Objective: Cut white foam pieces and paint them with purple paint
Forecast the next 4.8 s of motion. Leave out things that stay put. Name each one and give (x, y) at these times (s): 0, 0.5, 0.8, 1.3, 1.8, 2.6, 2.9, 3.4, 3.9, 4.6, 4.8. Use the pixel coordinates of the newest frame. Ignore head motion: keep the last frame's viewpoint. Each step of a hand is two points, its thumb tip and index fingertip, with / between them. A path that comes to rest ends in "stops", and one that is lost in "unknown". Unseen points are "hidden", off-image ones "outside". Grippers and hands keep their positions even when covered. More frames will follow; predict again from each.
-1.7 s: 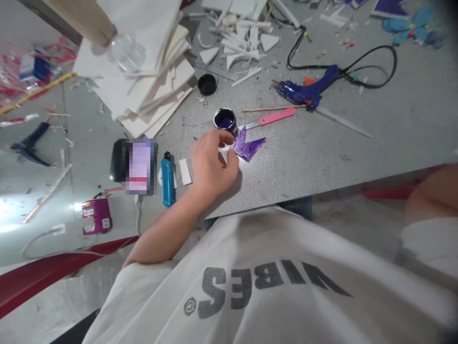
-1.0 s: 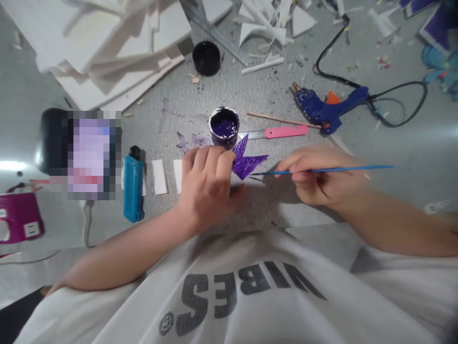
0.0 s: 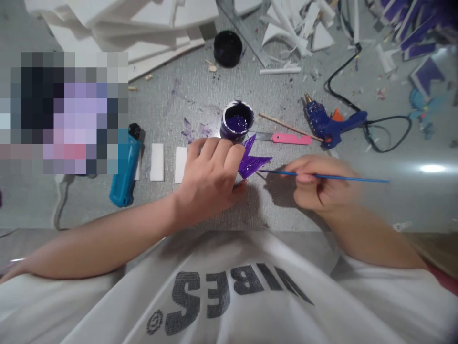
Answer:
purple notched foam piece: (250, 161) (250, 160) (251, 160) (250, 159) (250, 159) (251, 162) (251, 165) (250, 160) (262, 157) (272, 160) (262, 159)
thin blue paintbrush: (322, 177) (323, 174) (326, 172) (321, 167) (318, 165) (344, 155) (350, 163) (281, 139) (290, 139) (291, 142) (280, 121)
blue utility knife: (126, 167) (126, 167) (126, 167) (126, 167) (126, 167) (126, 167) (126, 167) (131, 161) (134, 152) (139, 139) (137, 162)
left hand: (236, 174)/(242, 161) (240, 171)/(241, 159) (237, 171)/(242, 157) (235, 170)/(242, 157) (234, 171)/(242, 157) (235, 173)/(244, 157) (236, 184)/(253, 157) (131, 176)/(114, 163) (136, 169)/(126, 159) (177, 168)/(168, 150) (211, 173)/(209, 142)
right hand: (285, 175)/(282, 178) (294, 174)/(288, 178) (297, 173)/(289, 176) (289, 168)/(285, 170) (292, 166)/(284, 172) (312, 156)/(298, 157) (322, 151)/(300, 149) (248, 175)/(252, 155) (260, 172)/(268, 150) (260, 175)/(269, 151) (244, 176)/(250, 154)

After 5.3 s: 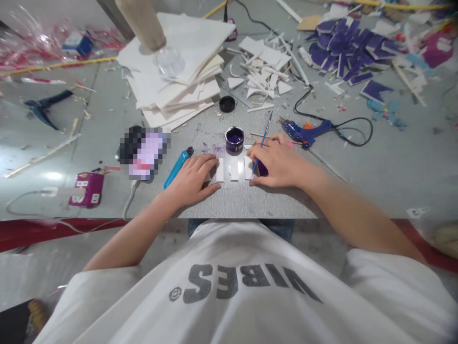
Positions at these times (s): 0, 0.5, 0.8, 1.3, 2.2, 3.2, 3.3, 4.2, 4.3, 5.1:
thin blue paintbrush: (264, 137) (284, 131) (264, 135) (267, 128) (286, 153) (281, 156) (283, 155) (285, 153) (283, 156) (281, 157)
left hand: (218, 184)/(219, 163) (255, 219)/(258, 187) (249, 217)/(257, 193) (249, 200)/(260, 192) (259, 205)/(257, 191) stops
right hand: (248, 181)/(250, 164) (271, 135)/(262, 142) (251, 132)/(250, 143) (257, 123)/(255, 136) (283, 156)/(271, 159) (271, 157)/(267, 162) (273, 156)/(268, 160) (279, 153)/(270, 159) (277, 156)/(267, 161) (277, 157)/(268, 161)

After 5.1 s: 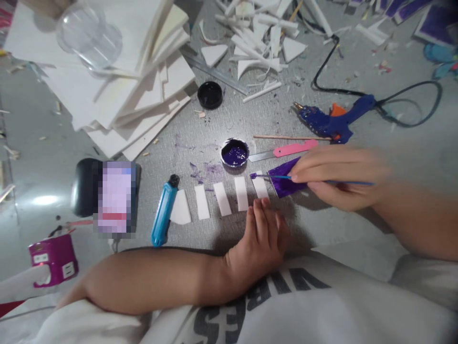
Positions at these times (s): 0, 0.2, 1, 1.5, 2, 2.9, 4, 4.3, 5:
thin blue paintbrush: (315, 180) (321, 178) (321, 182) (330, 171) (327, 170) (322, 168) (320, 169) (320, 176) (325, 168)
right hand: (304, 176)/(294, 189) (309, 176)/(295, 191) (314, 175)/(304, 190) (315, 168)/(303, 181) unknown

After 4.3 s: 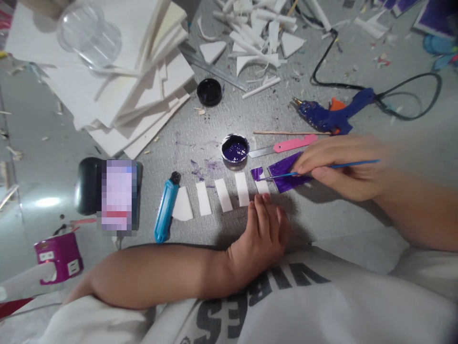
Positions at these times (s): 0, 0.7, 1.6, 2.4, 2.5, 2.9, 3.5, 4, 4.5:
thin blue paintbrush: (320, 169) (325, 161) (279, 154) (327, 153) (328, 155) (321, 153) (324, 153) (317, 159) (317, 164)
right hand: (305, 165)/(294, 179) (311, 159)/(299, 169) (275, 157)/(257, 160) (323, 151)/(311, 151) (316, 155)/(305, 156) (307, 157)/(297, 161) (309, 155)/(296, 157) (302, 162)/(292, 164) (299, 165)/(290, 171)

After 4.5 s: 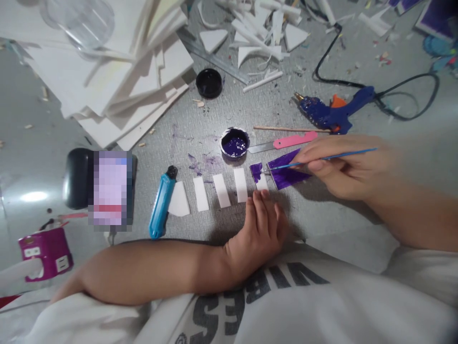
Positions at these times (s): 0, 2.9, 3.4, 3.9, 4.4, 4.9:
thin blue paintbrush: (317, 161) (331, 158) (332, 155) (331, 156) (325, 163) (320, 167)
right hand: (299, 161)/(290, 167) (317, 154)/(288, 159) (327, 145)/(302, 155) (309, 158)/(301, 163) (307, 163)/(297, 171) (303, 167)/(291, 176)

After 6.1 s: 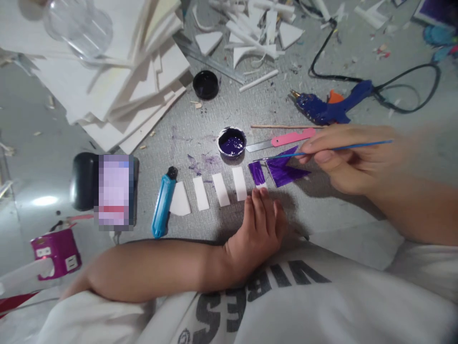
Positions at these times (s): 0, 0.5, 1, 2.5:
thin blue paintbrush: (324, 151) (331, 153) (318, 165) hidden
left hand: (278, 217)/(274, 203) (278, 224)/(279, 205) (264, 216)/(276, 206) unknown
right hand: (302, 153)/(292, 155) (318, 156)/(303, 158) (303, 167)/(293, 171) unknown

